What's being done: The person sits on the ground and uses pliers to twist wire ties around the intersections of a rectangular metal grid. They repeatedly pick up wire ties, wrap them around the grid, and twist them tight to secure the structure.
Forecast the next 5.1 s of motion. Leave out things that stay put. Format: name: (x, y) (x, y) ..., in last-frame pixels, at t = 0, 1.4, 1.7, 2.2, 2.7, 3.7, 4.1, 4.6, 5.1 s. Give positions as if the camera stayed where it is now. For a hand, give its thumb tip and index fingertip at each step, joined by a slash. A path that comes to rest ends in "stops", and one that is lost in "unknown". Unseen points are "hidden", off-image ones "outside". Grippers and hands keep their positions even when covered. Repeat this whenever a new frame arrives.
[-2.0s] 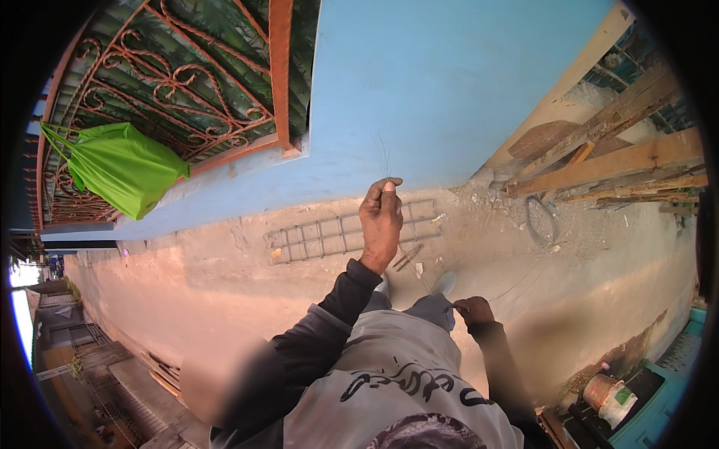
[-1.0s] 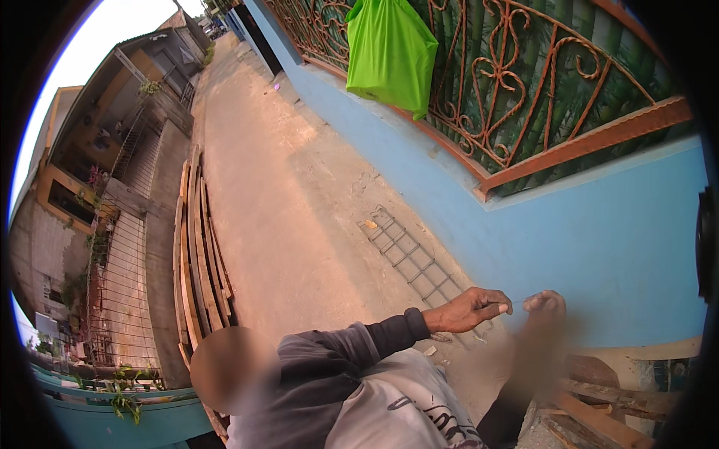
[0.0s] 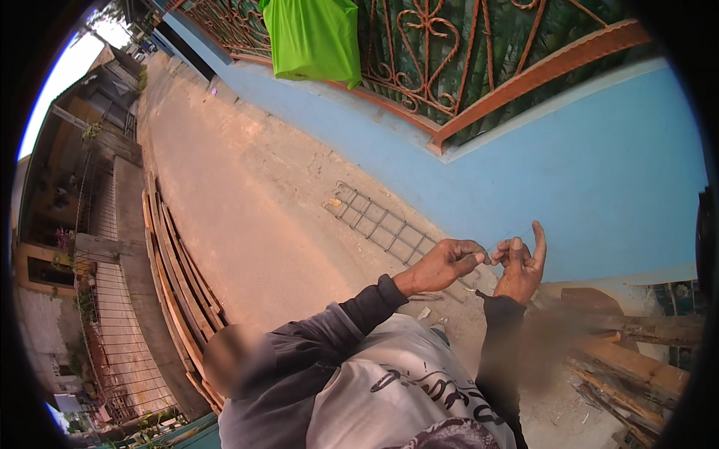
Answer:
long thin tie wire: (491, 259) (495, 260) (496, 265) (476, 258) (480, 258) (476, 265) (470, 262) hidden hidden
left hand: (481, 258)/(484, 266) (492, 259)/(493, 271) (488, 265)/(486, 269) (475, 251)/(473, 255) (476, 254)/(473, 258) (469, 265)/(469, 266) (465, 264)/(463, 263) (465, 251)/(463, 254) (451, 249)/(449, 248)
right hand: (516, 236)/(527, 222) (505, 261)/(496, 254) (509, 261)/(502, 259) (493, 269)/(489, 261) (479, 268)/(480, 266) (486, 270)/(490, 260) (477, 272)/(478, 263) (476, 258)/(479, 256) (458, 264)/(476, 243)

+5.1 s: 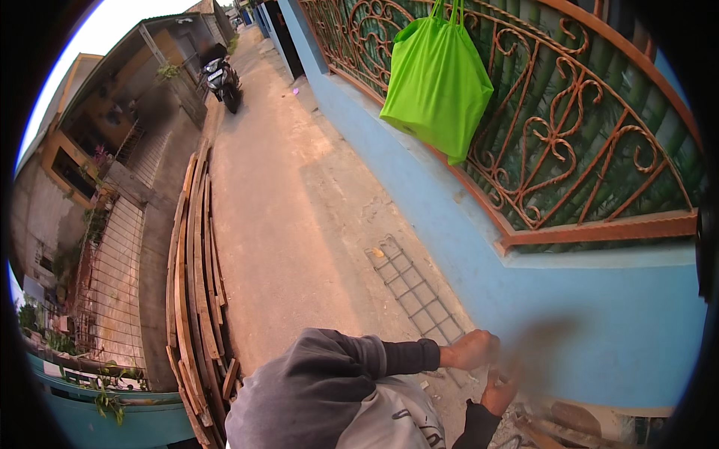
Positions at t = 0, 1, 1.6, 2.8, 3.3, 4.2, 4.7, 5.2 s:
long thin tie wire: hidden hidden (487, 379) (464, 414) (450, 412) (444, 417) (409, 367) (363, 242)
left hand: (494, 357)/(491, 355) (490, 375)/(487, 371) (486, 375)/(484, 377) (462, 415)/(475, 412) (463, 391)/(452, 397) (450, 411)/(443, 419) (416, 313)/(405, 325) (361, 230)/(355, 255)
right hand: (491, 369)/(513, 356) (497, 376)/(490, 377) (485, 385)/(482, 384) (454, 423)/(451, 422) outside/(435, 444) (440, 437)/(441, 433) (412, 435)/(411, 437) (451, 375)/(450, 375)

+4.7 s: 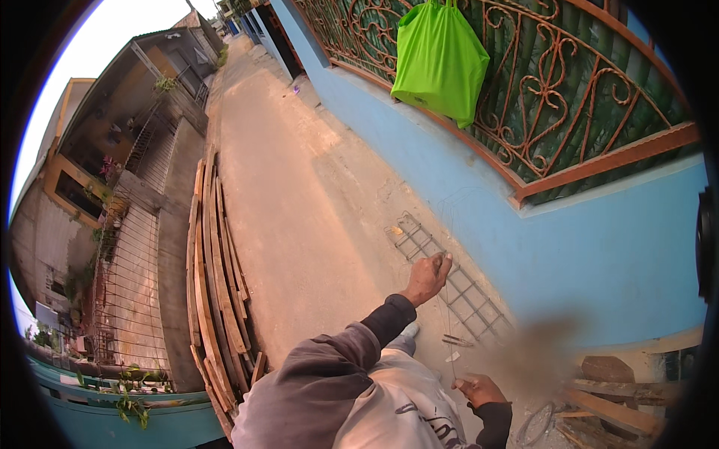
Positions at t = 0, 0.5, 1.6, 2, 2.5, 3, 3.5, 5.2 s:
long thin tie wire: (447, 309) (388, 194) (376, 210) (421, 227) (444, 253) (472, 292) (494, 317) (491, 370)
left hand: (446, 254)/(437, 270) (385, 181)/(383, 206) (345, 161)/(346, 181) (355, 161)/(353, 180) (396, 176)/(389, 194) (432, 201)/(423, 218) (448, 226)/(439, 242) (463, 293)/(450, 303)
right hand: (460, 382)/(458, 385) (487, 315)/(486, 317) (484, 296)/(481, 304) (513, 316)/(503, 320) (525, 355)/(514, 358) (522, 403)/(508, 409) (537, 424)/(526, 430) (529, 434)/(531, 431)

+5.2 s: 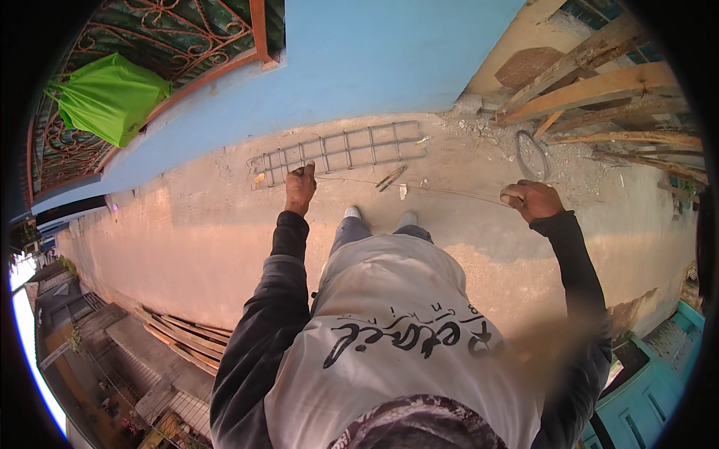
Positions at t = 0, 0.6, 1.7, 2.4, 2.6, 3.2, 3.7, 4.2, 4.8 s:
long thin tie wire: (404, 186) (386, 184) (345, 165) (342, 144) (341, 143) (317, 170) (304, 189) (299, 182) (294, 191)
left hand: (316, 164)/(317, 182) (349, 188)/(347, 204) (333, 171)/(334, 179) (304, 149)/(302, 164) (310, 149)/(307, 166) (285, 148)/(281, 165) (249, 131)/(260, 122) (281, 146)/(294, 144) (291, 154)/(300, 155)
right hand: (511, 196)/(512, 190) (486, 94)/(471, 90) (356, 157)/(361, 155) (354, 164)/(360, 143) (324, 179)/(319, 164) (330, 176)/(332, 187) (299, 184)/(295, 194) (300, 182)/(297, 185) (314, 141)/(318, 138)

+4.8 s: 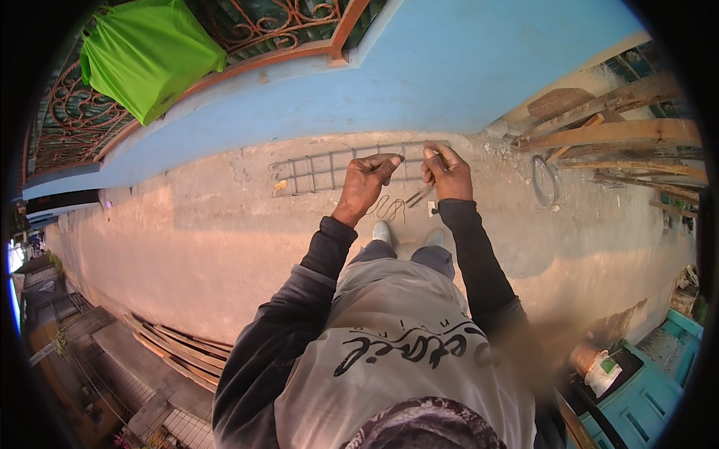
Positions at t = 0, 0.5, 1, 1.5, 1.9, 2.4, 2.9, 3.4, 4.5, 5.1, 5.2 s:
long thin tie wire: (393, 202) (404, 203) (433, 201) (450, 215) (394, 210) (390, 215) (385, 218) (344, 242) hidden (401, 209) (399, 215)
short scrap of wire: hidden hidden hidden hidden hidden (427, 166) (539, 211) hidden hidden hidden hidden
left hand: (398, 162)/(401, 164) (408, 177)/(412, 183) (436, 196)/(437, 206) (444, 222)/(445, 224) (389, 213)/(391, 215) (387, 219)/(388, 222) (383, 223)/(384, 224) (344, 253)/(345, 255) (360, 211)/(360, 210) (400, 206)/(399, 209) (402, 207)/(402, 212)
right hand: (426, 153)/(422, 150) (417, 168)/(406, 167) (442, 183)/(434, 185) (470, 182)/(462, 184) (429, 184)/(428, 188) (426, 167)/(422, 171) (555, 198)/(554, 202) (451, 240)/(457, 241) (405, 217)/(405, 217) (411, 186)/(408, 185) (413, 187)/(410, 186)

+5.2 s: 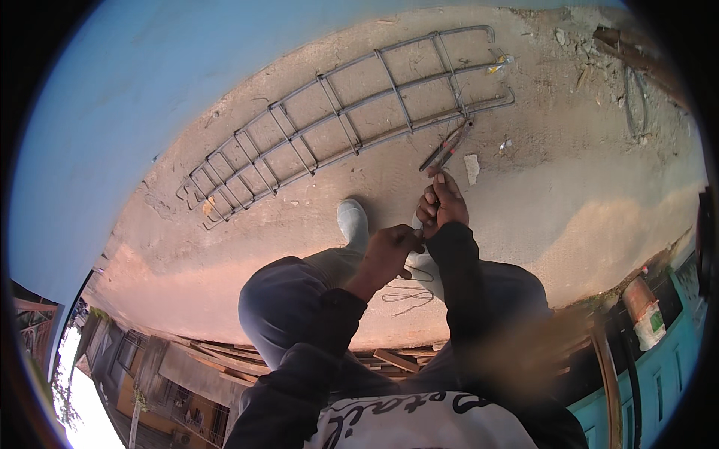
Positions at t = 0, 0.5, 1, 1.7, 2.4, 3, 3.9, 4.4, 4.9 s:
long thin tie wire: (416, 264) (397, 177) (383, 149) (385, 118) (395, 88) (390, 85) (380, 89) (396, 85) (400, 90)
left hand: (418, 238)/(421, 240) (395, 164)/(393, 163) (384, 97)/(385, 90) (391, 80)/(389, 75) (402, 78)/(394, 78) (382, 64)/(382, 71) (374, 102)/(375, 92) (394, 90)/(390, 81) (391, 99)/(380, 71)
right hand: (437, 175)/(427, 170) (418, 121)/(413, 117) (392, 136)/(396, 133) (391, 91)/(390, 85) (396, 93)/(391, 86) (398, 88)/(395, 82) (388, 84)/(404, 84) (396, 84)/(408, 86) (399, 84)/(404, 85)

